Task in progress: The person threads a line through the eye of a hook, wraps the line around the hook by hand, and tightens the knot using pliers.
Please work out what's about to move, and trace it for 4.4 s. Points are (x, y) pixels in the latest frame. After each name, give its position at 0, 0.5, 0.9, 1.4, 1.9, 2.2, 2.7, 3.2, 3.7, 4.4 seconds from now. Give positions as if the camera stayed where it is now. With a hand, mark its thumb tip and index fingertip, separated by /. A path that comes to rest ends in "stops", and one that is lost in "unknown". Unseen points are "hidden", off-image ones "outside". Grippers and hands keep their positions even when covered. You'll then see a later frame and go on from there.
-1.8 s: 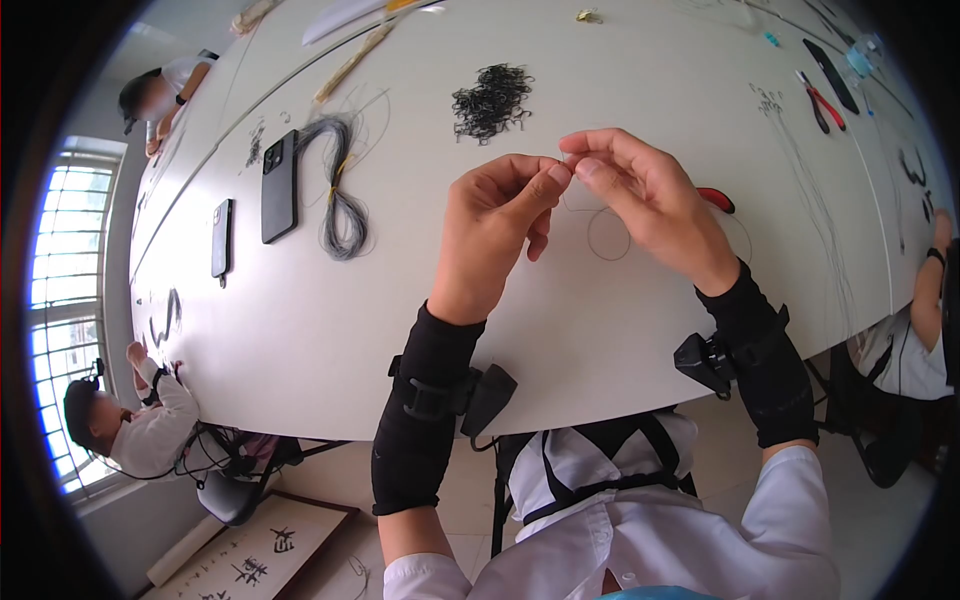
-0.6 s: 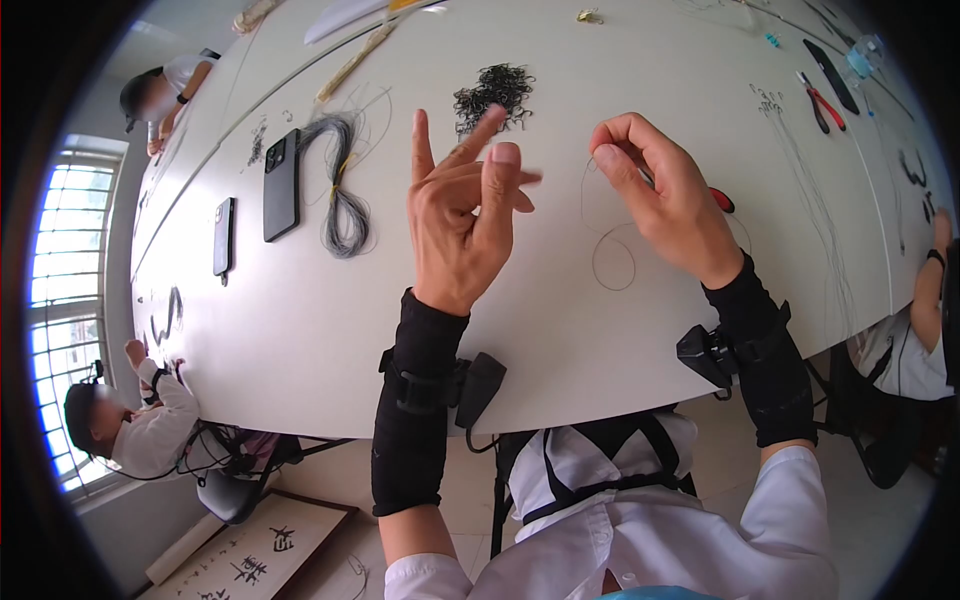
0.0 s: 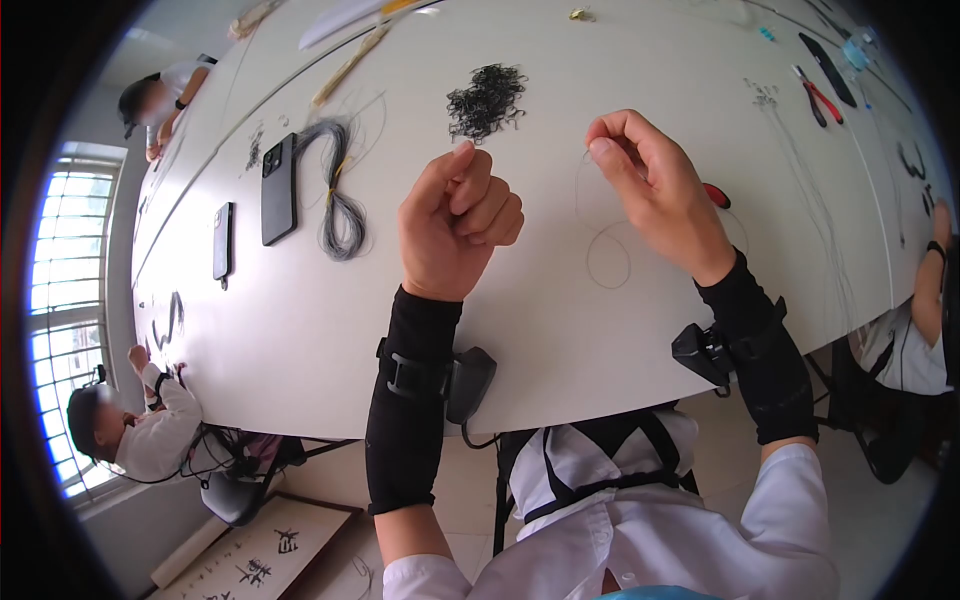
small black fishing hook: (586, 151) (583, 157) (578, 165) (564, 171) (473, 189) (330, 230) (382, 219) (585, 196) (585, 216) (563, 200)
thin gray fishing line strand: (612, 234) (611, 235) (613, 237) (606, 245) (552, 210) (510, 268) (562, 207) (646, 259) (636, 265) (630, 276)
left hand: (456, 139)/(445, 207) (491, 179)/(474, 207) (507, 145)/(519, 135) (554, 174)/(560, 185) (457, 199)/(476, 219) (326, 238)/(343, 254) (374, 225)/(384, 234) (571, 202)/(569, 203) (563, 221)/(563, 212) (549, 204)/(543, 197)
right hand: (596, 148)/(595, 150) (592, 149)/(592, 153) (588, 155)/(585, 156) (573, 163)/(571, 155) (660, 127)/(623, 133) (669, 195)/(640, 196) (769, 124)/(746, 94) (674, 162)/(638, 138) (588, 193)/(582, 200) (589, 192)/(591, 197)

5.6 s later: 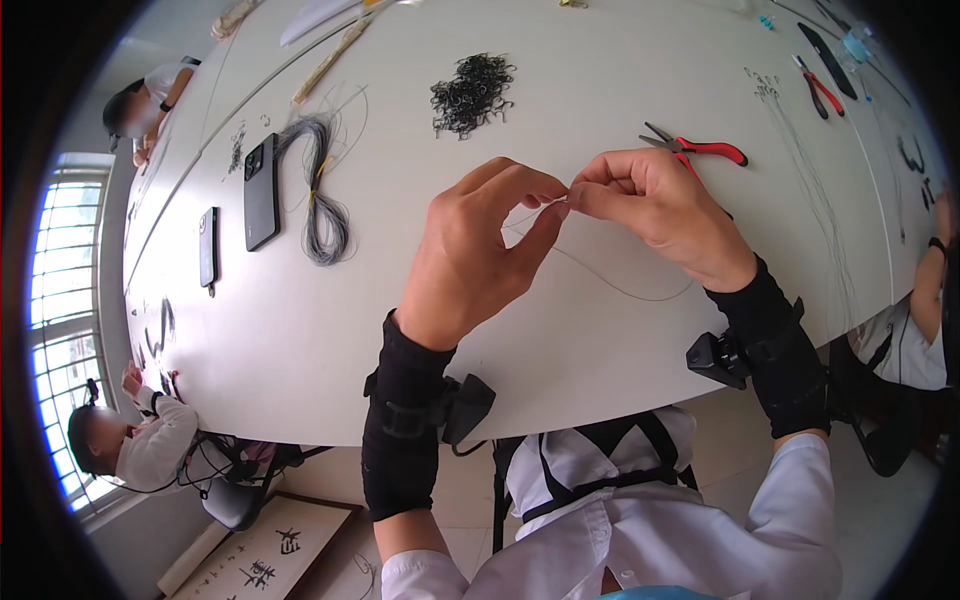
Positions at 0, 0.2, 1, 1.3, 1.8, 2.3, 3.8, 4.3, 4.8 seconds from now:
small black fishing hook: (566, 198) (563, 198) (570, 196) (573, 201) (569, 201) (544, 173) (574, 181) (552, 156) (582, 182)
thin gray fishing line strand: (630, 295) (630, 298) (635, 307) (637, 307) (635, 308) (616, 287) (631, 291) (589, 253) (627, 288)
left hand: (544, 210)/(554, 194) (546, 207)/(548, 195) (559, 207)/(554, 197) (560, 209)/(556, 199) (557, 210)/(555, 199) (534, 188)/(529, 174) (564, 190)/(559, 186) (544, 168)/(537, 164) (563, 189)/(558, 178)
right hand: (571, 193)/(571, 205) (573, 193)/(573, 205) (581, 193)/(579, 209) (580, 192)/(578, 208) (587, 186)/(582, 197) (578, 202)/(586, 193) (590, 175)/(584, 189) (575, 201)/(583, 188) (599, 176)/(608, 173)

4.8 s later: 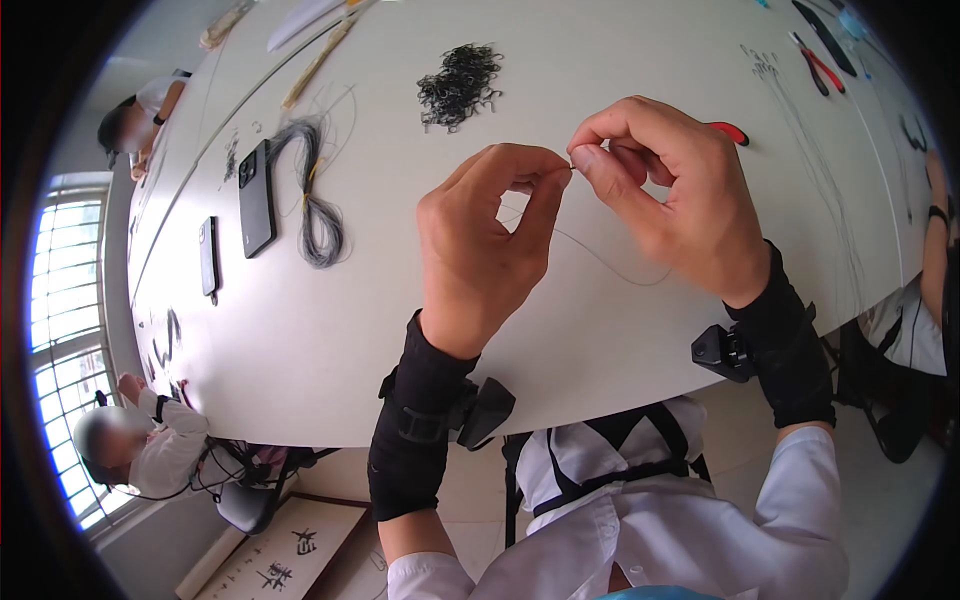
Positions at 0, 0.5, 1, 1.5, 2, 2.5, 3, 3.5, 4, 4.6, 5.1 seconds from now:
small black fishing hook: (571, 168) (582, 174) (551, 158) (580, 173) (550, 150) (544, 146) (553, 148) (550, 148) (594, 179) (571, 161) (582, 176)
thin gray fishing line strand: (624, 277) (635, 282) (597, 260) (645, 298) (647, 295) (641, 293) (623, 284) (589, 268) (644, 288) (628, 287) (629, 286)
left hand: (552, 177)/(547, 165) (567, 186)/(562, 176) (536, 167)/(532, 159) (564, 181)/(571, 186) (515, 150)/(547, 170) (507, 146)/(543, 166) (533, 156)/(550, 161) (542, 157)/(534, 158) (569, 188)/(565, 179) (557, 175)/(549, 173) (561, 185)/(558, 179)
right hand: (587, 160)/(597, 156) (587, 154)/(591, 159) (577, 180)/(583, 170) (589, 155)/(584, 163) (580, 164)/(573, 171) (579, 177)/(573, 181) (588, 181)/(581, 176) (583, 187)/(576, 180) (604, 154)/(610, 154) (586, 181)/(591, 182) (588, 166)/(600, 162)

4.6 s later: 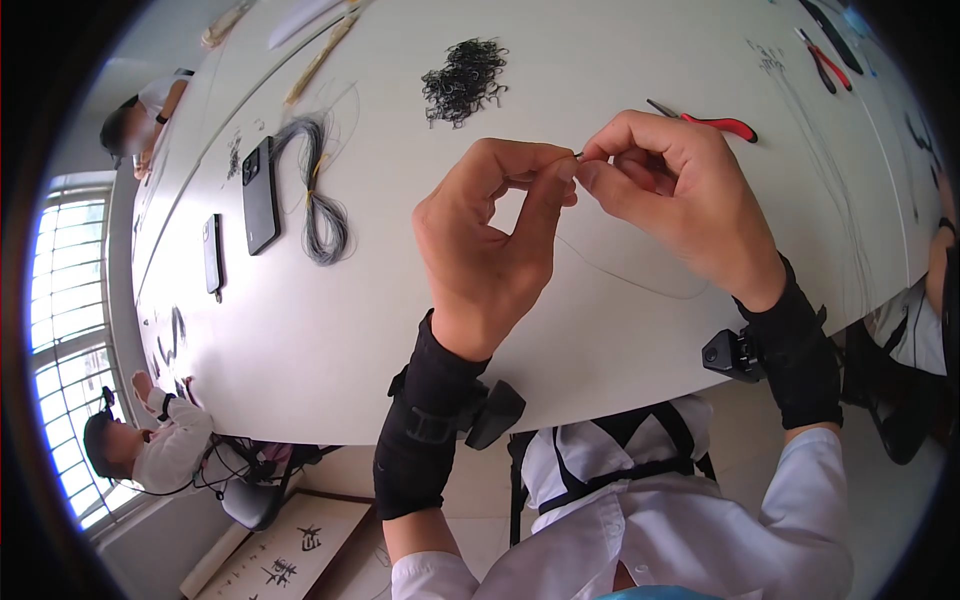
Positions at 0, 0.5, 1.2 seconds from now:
small black fishing hook: (578, 156) (589, 172) (562, 149)
right hand: (593, 176)/(598, 177) (595, 160)/(607, 157) (587, 175)/(592, 170)

